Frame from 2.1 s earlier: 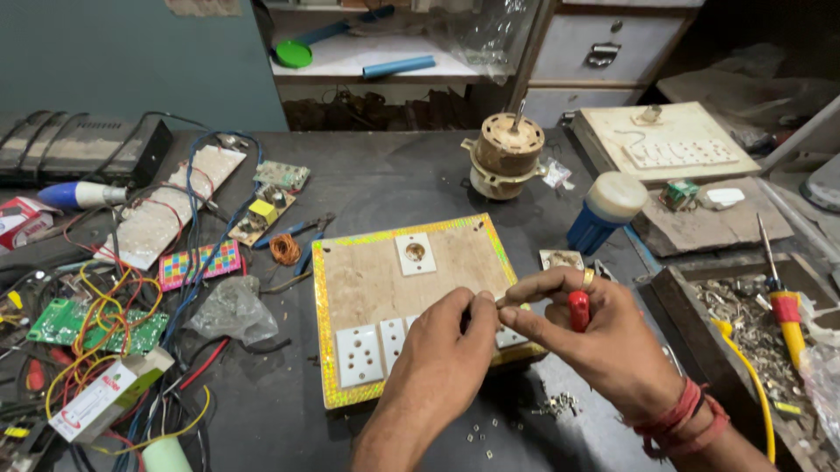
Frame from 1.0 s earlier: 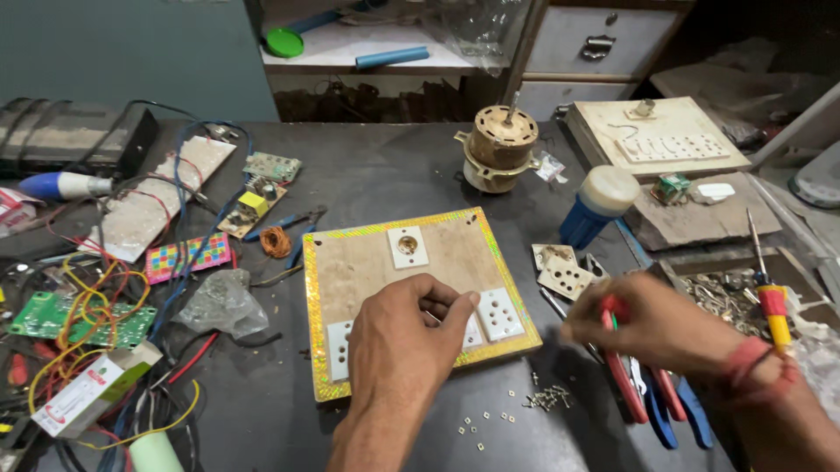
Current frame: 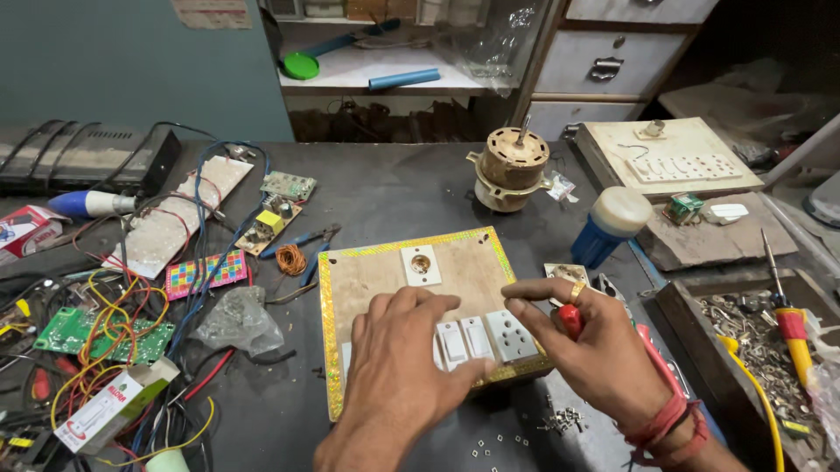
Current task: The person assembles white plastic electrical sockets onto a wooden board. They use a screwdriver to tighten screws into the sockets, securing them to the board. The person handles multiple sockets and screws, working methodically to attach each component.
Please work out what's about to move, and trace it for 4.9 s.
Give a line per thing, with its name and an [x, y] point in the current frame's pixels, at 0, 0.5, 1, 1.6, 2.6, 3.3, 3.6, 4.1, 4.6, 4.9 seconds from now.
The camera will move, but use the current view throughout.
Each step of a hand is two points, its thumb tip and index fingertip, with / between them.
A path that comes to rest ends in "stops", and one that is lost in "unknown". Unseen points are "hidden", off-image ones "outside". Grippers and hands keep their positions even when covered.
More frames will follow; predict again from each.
red-handled screwdriver: [571, 323] [515, 333] [505, 341] [516, 347] [518, 286] [509, 289] [496, 283] [495, 280] [496, 279] [497, 287]
left hand: [487, 364]/[455, 298] [473, 380]/[454, 316] [471, 379]/[456, 318] [470, 381]/[455, 321] [468, 381]/[459, 321] stops
right hand: [517, 316]/[509, 305] [476, 331]/[473, 312] [499, 340]/[476, 316] [490, 343]/[472, 323] [536, 269]/[548, 234] [515, 286]/[528, 245] [513, 278]/[503, 225] [505, 272]/[496, 225] [512, 272]/[499, 225] [503, 272]/[503, 225]

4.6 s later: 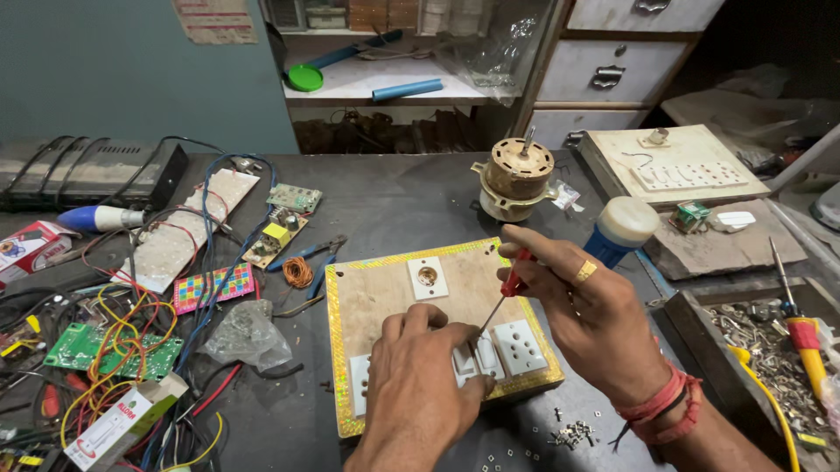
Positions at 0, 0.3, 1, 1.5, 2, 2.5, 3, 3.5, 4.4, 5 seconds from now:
red-handled screwdriver: [509, 287] [510, 294] [505, 288] [500, 298] [517, 295] [510, 296] [498, 293] [507, 292] [505, 290] [571, 274]
right hand: [525, 280]/[511, 232] [515, 280]/[515, 233] [511, 284]/[503, 222] [504, 286]/[499, 234] [512, 287]/[522, 228] [509, 282]/[511, 233] [505, 293]/[496, 232] [511, 285]/[510, 226] [512, 286]/[503, 226] [565, 242]/[558, 213]

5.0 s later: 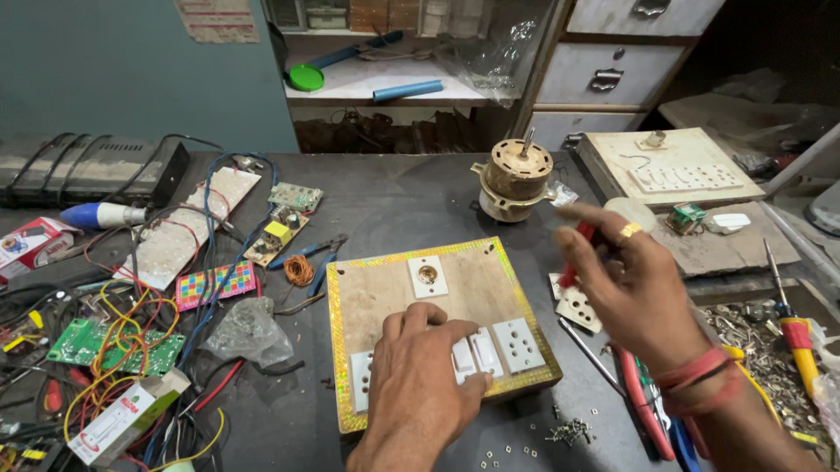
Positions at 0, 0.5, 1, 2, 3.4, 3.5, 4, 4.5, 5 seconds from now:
red-handled screwdriver: [568, 275] [607, 379] stops
thin metal awl: [591, 357] [591, 357] [591, 357] [591, 357] [591, 357] [591, 357] [582, 327] [579, 255] [551, 293]
left hand: [483, 386]/[471, 327] [502, 384]/[481, 321] [504, 384]/[487, 321] [502, 384]/[485, 323] [512, 420]/[482, 327] stops
right hand: [562, 244]/[556, 215] [546, 357]/[531, 321] [524, 385]/[516, 328] [526, 393]/[507, 327] [595, 327]/[602, 329] [590, 330]/[599, 325] [569, 354]/[575, 335] [555, 294]/[561, 242] [530, 318]/[525, 281]

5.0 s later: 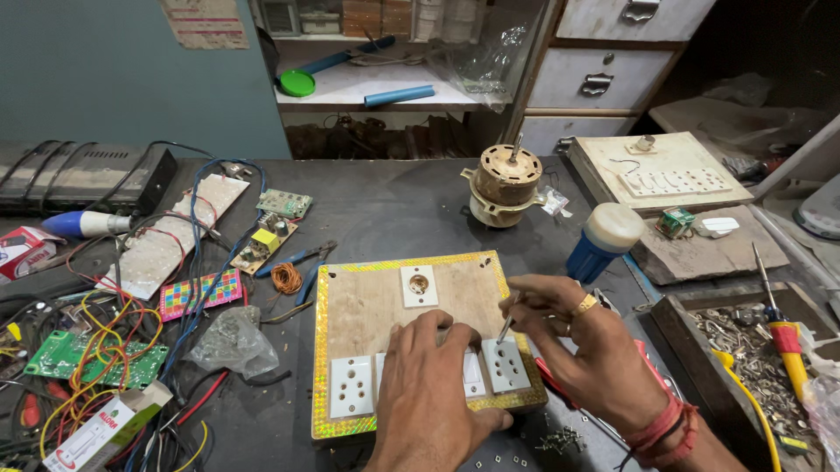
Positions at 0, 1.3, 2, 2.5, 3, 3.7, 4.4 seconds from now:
thin metal awl: [511, 317] [507, 324] [506, 317] [525, 345] [522, 358] [531, 364] hidden
right hand: [519, 324]/[513, 287] [511, 317]/[505, 301] [508, 298]/[508, 284] [540, 323]/[531, 302] [528, 354]/[529, 341] [532, 355]/[544, 338] [585, 329]/[585, 318]

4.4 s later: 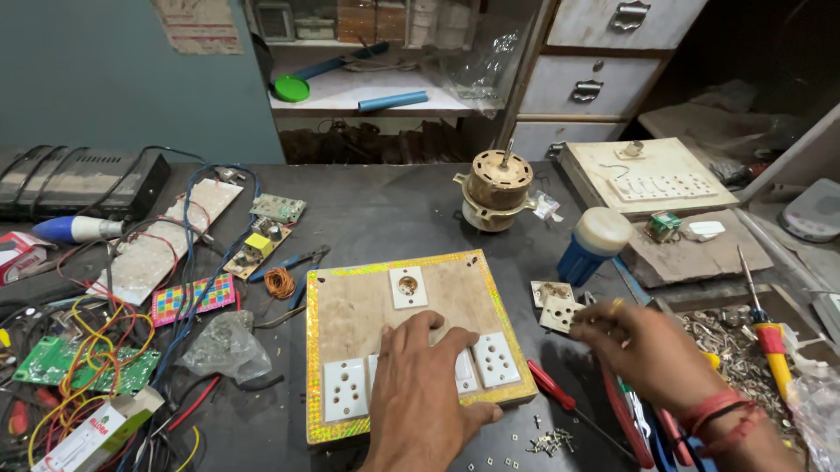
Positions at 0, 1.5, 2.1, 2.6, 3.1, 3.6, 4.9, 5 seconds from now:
small metal screw: hidden hidden hidden hidden hidden [507, 354] [490, 340] [489, 340]
left hand: [495, 424]/[471, 332] [496, 422]/[472, 330] [494, 424]/[470, 330] [497, 425]/[470, 330] [502, 384]/[485, 346] [500, 356]/[500, 351] [478, 336]/[471, 347] [477, 333]/[468, 347]
right hand: [575, 332]/[575, 321] [538, 455]/[547, 433] [567, 427]/[570, 422] [556, 465]/[562, 453] [534, 423]/[530, 419] [519, 365]/[509, 359] [509, 351]/[495, 347] [506, 353]/[494, 346]

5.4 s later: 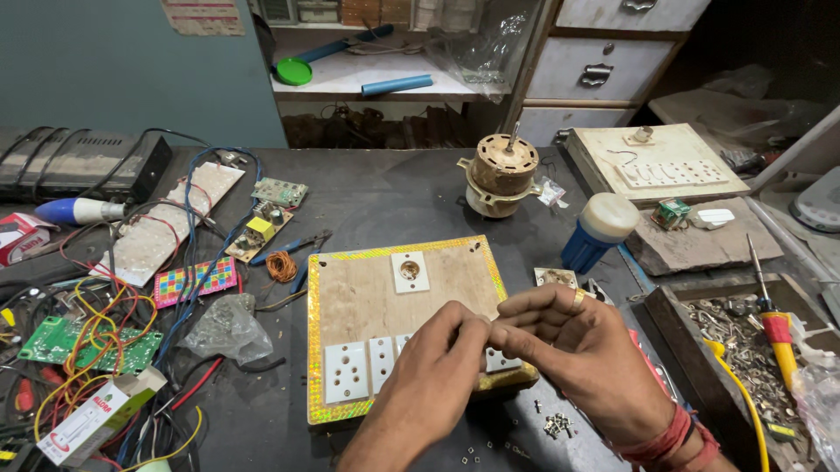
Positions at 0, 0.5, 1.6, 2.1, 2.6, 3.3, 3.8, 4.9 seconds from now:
red-handled screwdriver: [549, 366] [549, 366] [549, 366] [549, 366] [549, 366] [549, 366] [549, 366] [561, 341]
left hand: [473, 322]/[475, 345] [473, 321]/[480, 352] [483, 311]/[481, 336] [471, 320]/[469, 367] [473, 324]/[479, 356] [476, 317]/[485, 356] [438, 308]/[427, 337] [447, 347]/[433, 343]
right hand: [508, 336]/[502, 317] [504, 337]/[503, 320] [506, 336]/[520, 326] [505, 334]/[525, 328] [506, 336]/[528, 329] [507, 334]/[534, 326] [496, 449]/[492, 440] [548, 352]/[545, 318]

